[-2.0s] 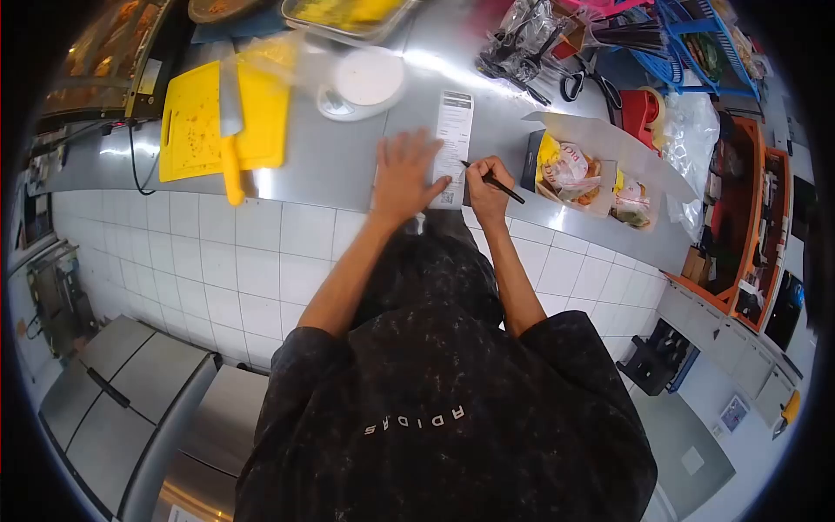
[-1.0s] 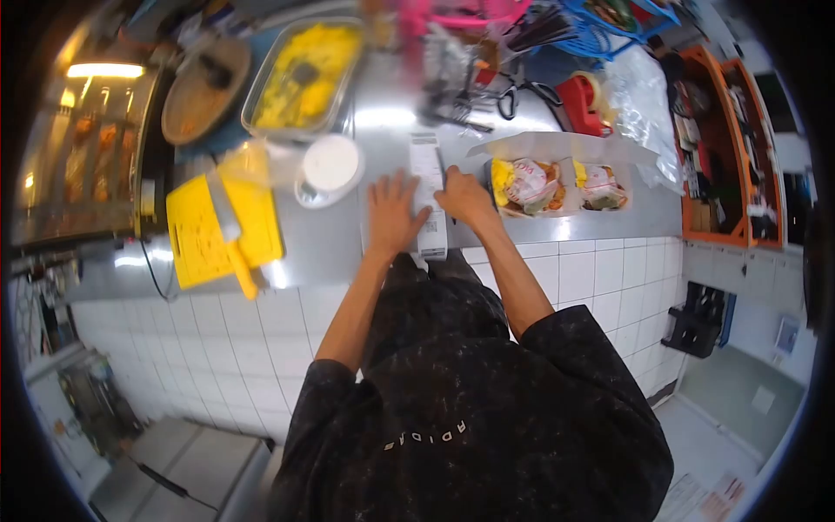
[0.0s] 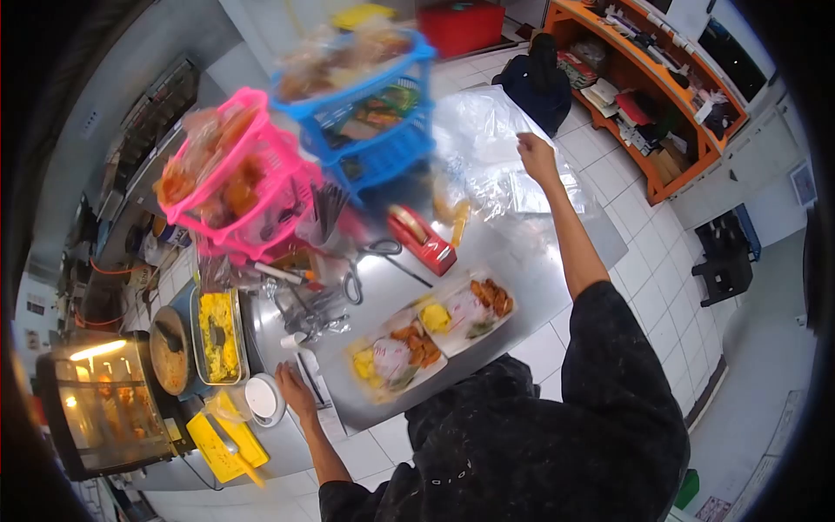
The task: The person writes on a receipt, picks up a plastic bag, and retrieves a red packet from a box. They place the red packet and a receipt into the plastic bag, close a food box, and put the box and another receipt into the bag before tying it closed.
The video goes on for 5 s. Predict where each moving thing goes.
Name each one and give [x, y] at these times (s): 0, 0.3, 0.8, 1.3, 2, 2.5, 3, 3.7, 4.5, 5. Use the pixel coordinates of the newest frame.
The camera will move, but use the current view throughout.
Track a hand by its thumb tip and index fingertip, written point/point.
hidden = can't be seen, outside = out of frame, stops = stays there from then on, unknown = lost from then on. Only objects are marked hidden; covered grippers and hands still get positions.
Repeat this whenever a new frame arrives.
clear plastic bag: [480, 133] [480, 133] [480, 133] [480, 133] [482, 126] [479, 126] [478, 125] [492, 107] [623, 115] [388, 470]
left hand: [291, 373]/[286, 365] [280, 371]/[271, 364] [324, 379]/[308, 380] [339, 364]/[331, 358] [510, 147]/[500, 134] [512, 157]/[503, 125] [511, 149]/[496, 117] [501, 159]/[497, 140] [526, 121]/[517, 111] outside
right hand: [520, 144]/[518, 134] [487, 118]/[492, 106] [502, 122]/[502, 110] [484, 106]/[490, 100] [492, 124]/[501, 111] [488, 108]/[494, 108] [494, 112]/[494, 108] [518, 71]/[521, 77] [691, 130]/[666, 97] [489, 442]/[430, 437]

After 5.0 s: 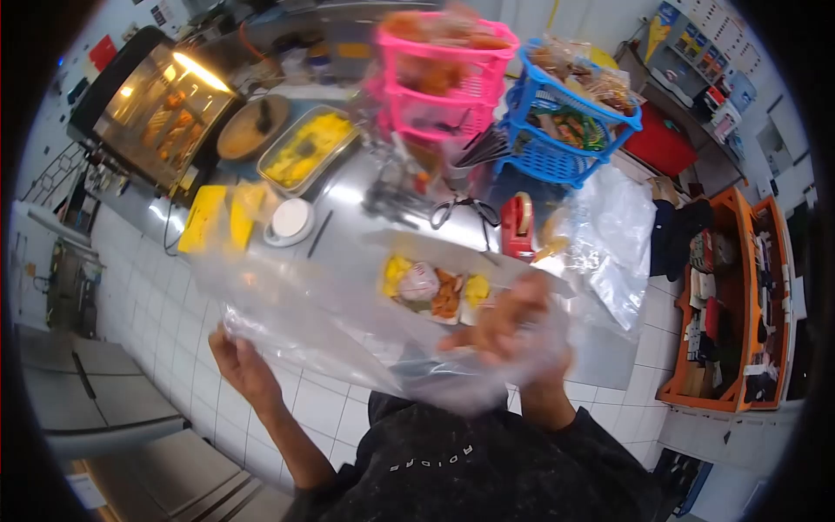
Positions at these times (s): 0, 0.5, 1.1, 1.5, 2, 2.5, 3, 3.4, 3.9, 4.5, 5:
clear plastic bag: [378, 333] [315, 377] [317, 373] [330, 363] [354, 389] [361, 400] [355, 387] [348, 392] [344, 386] [345, 366] [359, 366]
left hand: [242, 336]/[239, 332] [262, 426]/[241, 419] [305, 388]/[276, 374] [278, 391]/[253, 373] [321, 380]/[318, 389] [336, 403]/[332, 407] [331, 386]/[326, 388] [326, 391]/[322, 392] [328, 381]/[323, 384] [335, 353]/[328, 355] [347, 359]/[340, 361]
right hand: [540, 334]/[511, 292] [342, 319]/[347, 295] [317, 408]/[322, 397] [374, 334]/[378, 326] [429, 139]/[426, 129] [434, 134]/[435, 127] [423, 184]/[425, 179] [404, 207]/[400, 204] [600, 225]/[605, 219] [560, 245]/[570, 220] [589, 282]/[592, 279]

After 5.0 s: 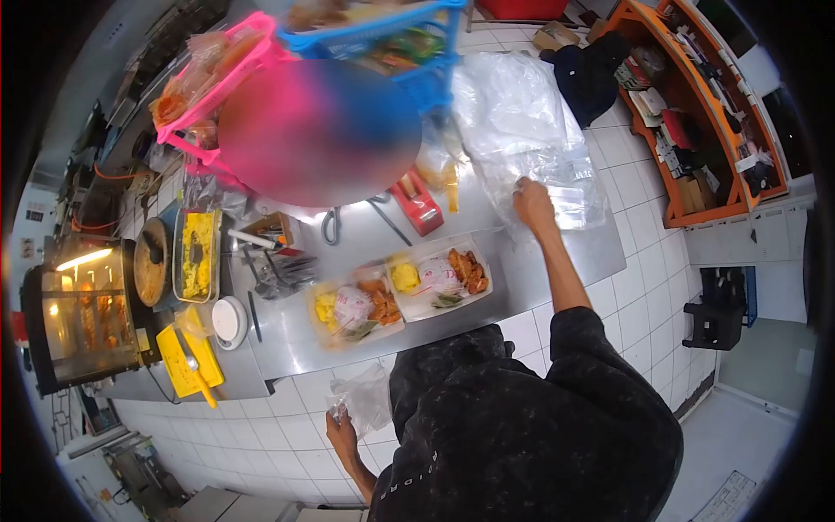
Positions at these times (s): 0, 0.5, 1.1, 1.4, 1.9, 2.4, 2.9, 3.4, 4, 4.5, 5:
white paper receipt: [387, 336] [387, 336] [387, 336] [387, 336] [391, 342] [417, 385] [536, 151] [468, 155] stops
clear plastic bag: [361, 398] [373, 426] [386, 442] [433, 417] [433, 413] [426, 435] [391, 425] [398, 384] [524, 344] [631, 294] [708, 251]
left hand: [341, 408]/[340, 409] [355, 437]/[350, 434] [389, 461]/[391, 456] [433, 435]/[435, 433] [430, 433]/[434, 433] [412, 451]/[410, 447] [379, 433]/[371, 430] [393, 402]/[376, 394] [453, 356]/[443, 330] [660, 308]/[669, 296] [716, 255]/[727, 250]
right hand: [517, 194]/[520, 187] [511, 216]/[515, 196] [431, 408]/[430, 398] [399, 372]/[394, 362] [384, 355]/[384, 350] [412, 432]/[389, 423] [563, 217]/[542, 198] [549, 197]/[543, 183] [571, 304]/[565, 299] [651, 309]/[642, 304] [708, 256]/[699, 253]

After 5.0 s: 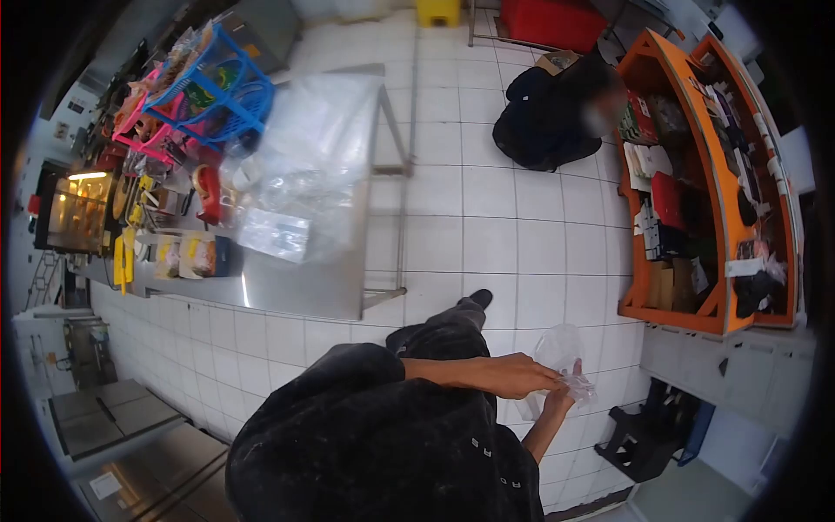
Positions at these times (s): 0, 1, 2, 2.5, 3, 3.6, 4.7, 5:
clear plastic bag: [558, 368] [697, 288] [693, 154] [657, 120] [570, 75] [459, 6] [534, 3] [528, 26]
left hand: [523, 383]/[560, 386] [710, 294]/[721, 296] [670, 146]/[674, 143] [648, 122]/[644, 114] [546, 87]/[535, 81] [452, 4]/outside [532, 3]/[531, 3] [522, 22]/[524, 23]
right hand: [581, 374]/[577, 363] [671, 274]/[689, 270] [688, 146]/[673, 158] [661, 123]/[643, 131] [571, 52]/[556, 65] [515, 7]/[511, 11] [553, 46]/[556, 52] [568, 64]/[573, 70]

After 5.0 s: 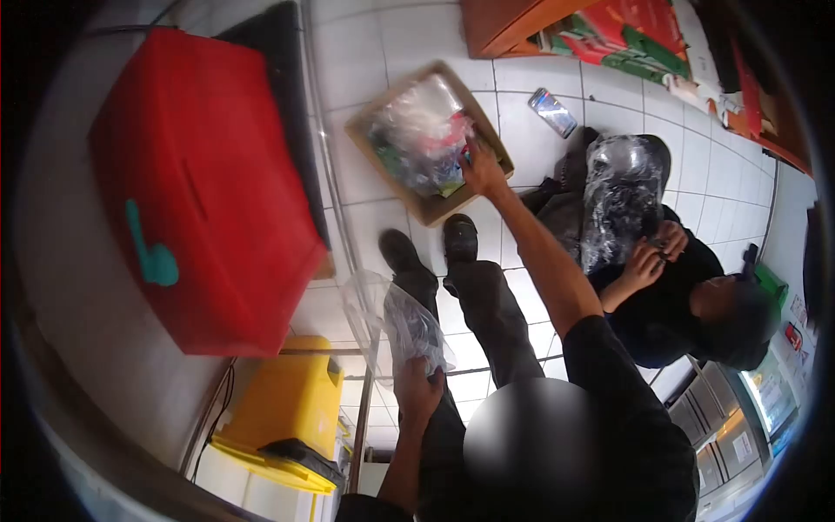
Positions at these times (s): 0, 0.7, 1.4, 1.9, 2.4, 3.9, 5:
clear plastic bag: [398, 326] [384, 314] [388, 276] [414, 219] [416, 218] [406, 216] [411, 230]
red plastic packet: [453, 133] [450, 132] [454, 132] [456, 136] [450, 142] [445, 153] [457, 170]
left hand: [435, 370]/[425, 362] [404, 352]/[396, 343] [402, 273]/[384, 265] [446, 170]/[432, 154] [447, 170]/[427, 160] [451, 200]/[444, 184] [430, 191]/[436, 172]
right hand: [459, 158]/[468, 137] [456, 146]/[469, 143] [451, 142]/[460, 139] [456, 144]/[453, 152] [446, 160]/[452, 148] [451, 176]/[449, 165] [463, 222]/[460, 209]

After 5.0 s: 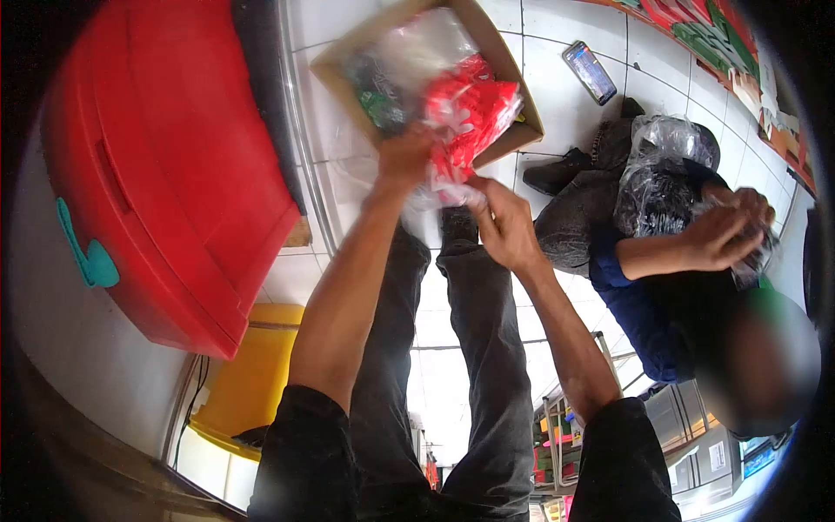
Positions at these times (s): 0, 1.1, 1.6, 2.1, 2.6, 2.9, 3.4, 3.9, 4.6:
clear plastic bag: [398, 202] [400, 229] [492, 482] outside outside [697, 498] [733, 457] [752, 429] [739, 431]
red plastic packet: [467, 128] [477, 252] outside outside outside [666, 520] [721, 478] [743, 449] [739, 437]
left hand: [427, 151]/[437, 126] [414, 187]/[423, 157] outside outside outside [685, 510]/[689, 496] [738, 461]/[735, 455] [753, 433]/[749, 428] [742, 431]/[738, 429]
right hand: [471, 208]/[468, 187] [524, 291]/[502, 256] outside outside outside outside/[669, 520] [711, 487]/[714, 485] [732, 461]/[733, 460] [729, 449]/[730, 447]

